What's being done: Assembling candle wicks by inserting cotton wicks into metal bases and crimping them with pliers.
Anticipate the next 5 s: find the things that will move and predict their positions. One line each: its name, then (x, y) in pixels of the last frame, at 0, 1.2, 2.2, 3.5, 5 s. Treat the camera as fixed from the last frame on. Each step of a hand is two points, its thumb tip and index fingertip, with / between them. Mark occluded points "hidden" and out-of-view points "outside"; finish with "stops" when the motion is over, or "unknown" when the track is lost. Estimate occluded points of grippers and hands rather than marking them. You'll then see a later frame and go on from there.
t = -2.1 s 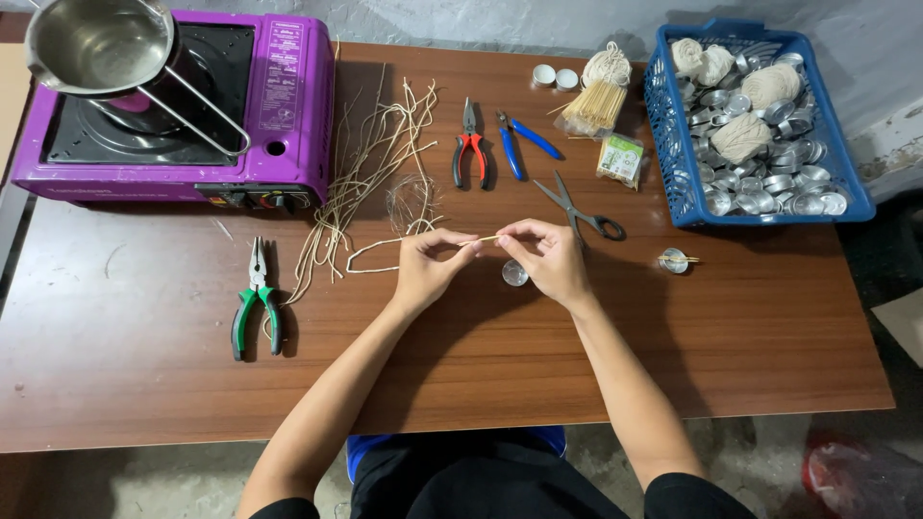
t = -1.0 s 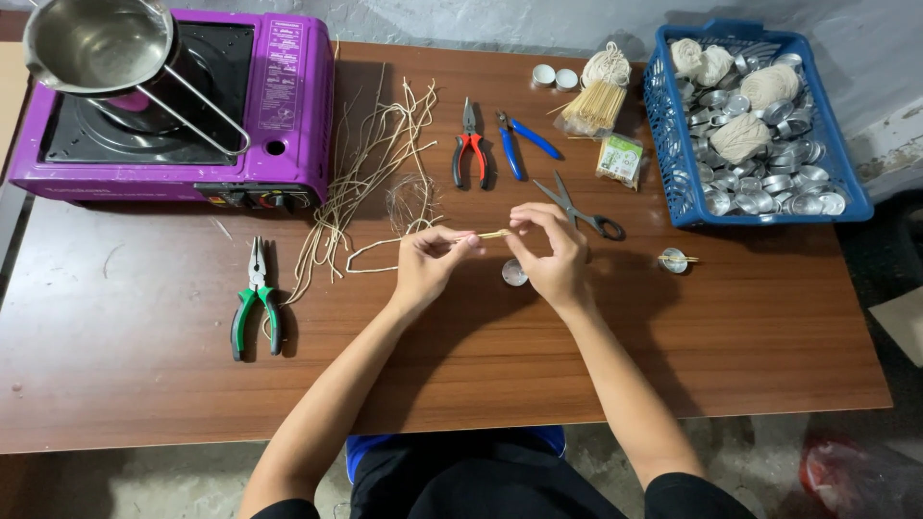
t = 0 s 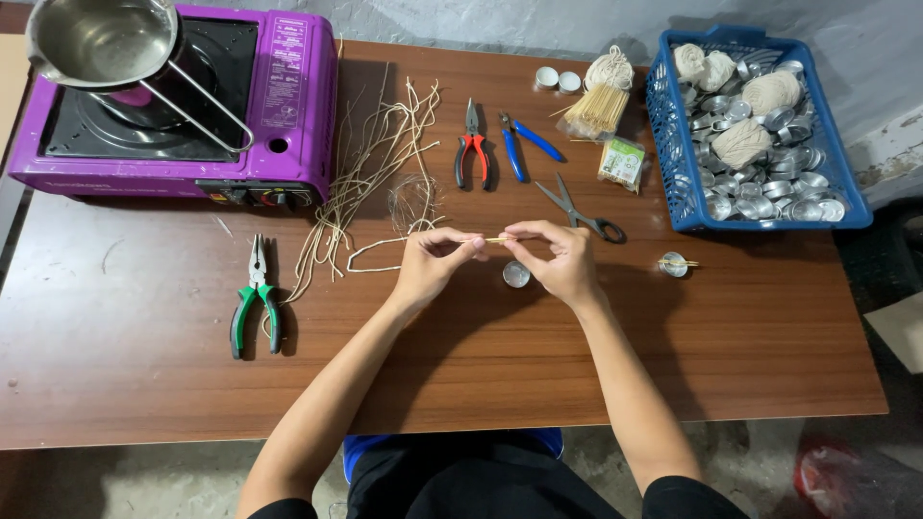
left hand: (488, 244)/(486, 234) (484, 240)/(482, 231) (484, 256)/(481, 256) (486, 255)/(482, 253) (480, 241)/(481, 234)

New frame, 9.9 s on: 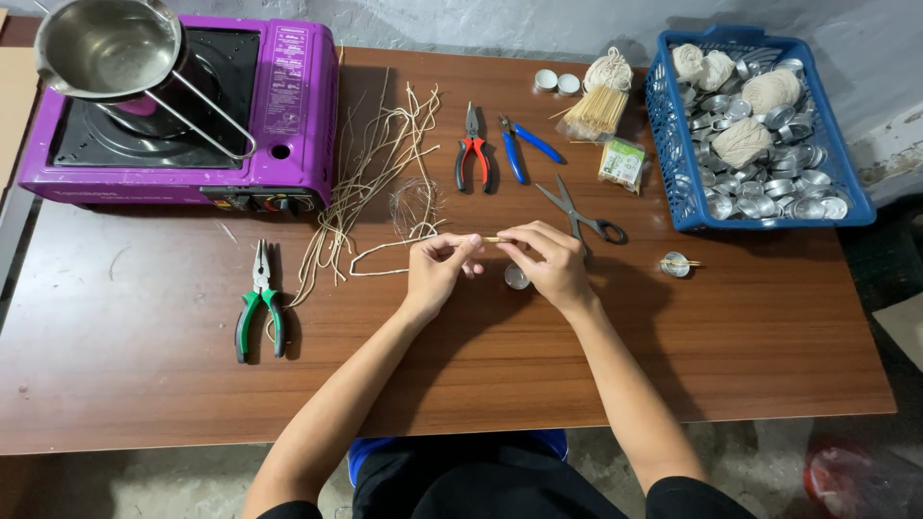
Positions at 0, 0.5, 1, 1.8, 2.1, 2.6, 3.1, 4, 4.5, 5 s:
thin wooden toothpicks: (490, 239) (491, 240) (492, 245) (491, 243) (481, 247) (474, 247) stops
left hand: (479, 238)/(480, 236) (482, 240)/(480, 235) (485, 247)/(485, 242) (486, 246)/(483, 241) (490, 250)/(480, 246) (491, 250)/(480, 248) (494, 251)/(483, 248) (491, 260)/(476, 255) stops
right hand: (501, 240)/(499, 236) (499, 243)/(497, 231) (502, 249)/(501, 234) (501, 248)/(502, 234) (497, 249)/(499, 231) (491, 253)/(490, 252) (492, 257)/(494, 255) (493, 256)/(496, 231) (492, 251)/(487, 251) (495, 247)/(494, 243)

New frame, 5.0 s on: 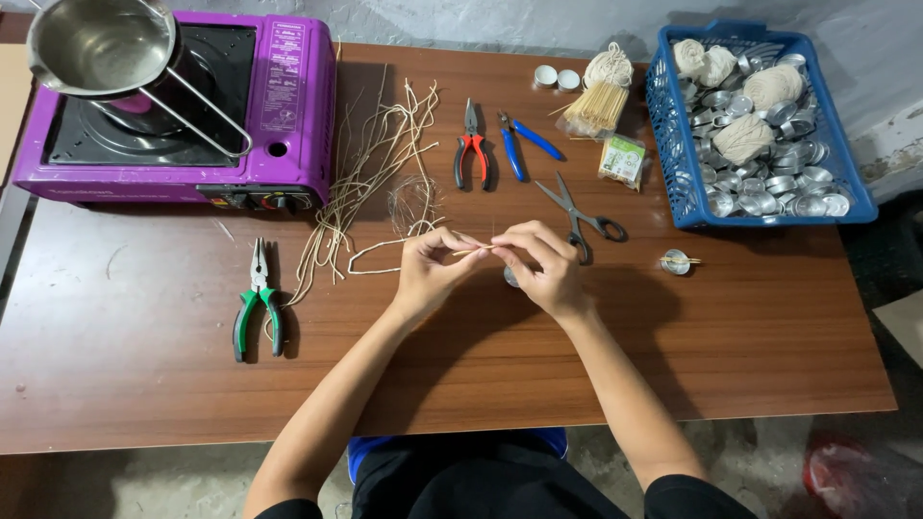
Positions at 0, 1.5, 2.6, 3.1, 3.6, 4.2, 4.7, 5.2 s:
right hand: (494, 243)/(493, 240) (497, 252)/(491, 253) (495, 256)/(494, 254) (497, 256)/(494, 255) (500, 258)/(495, 254) (488, 252)/(491, 247) (491, 246)/(490, 248) (493, 248)/(490, 259)

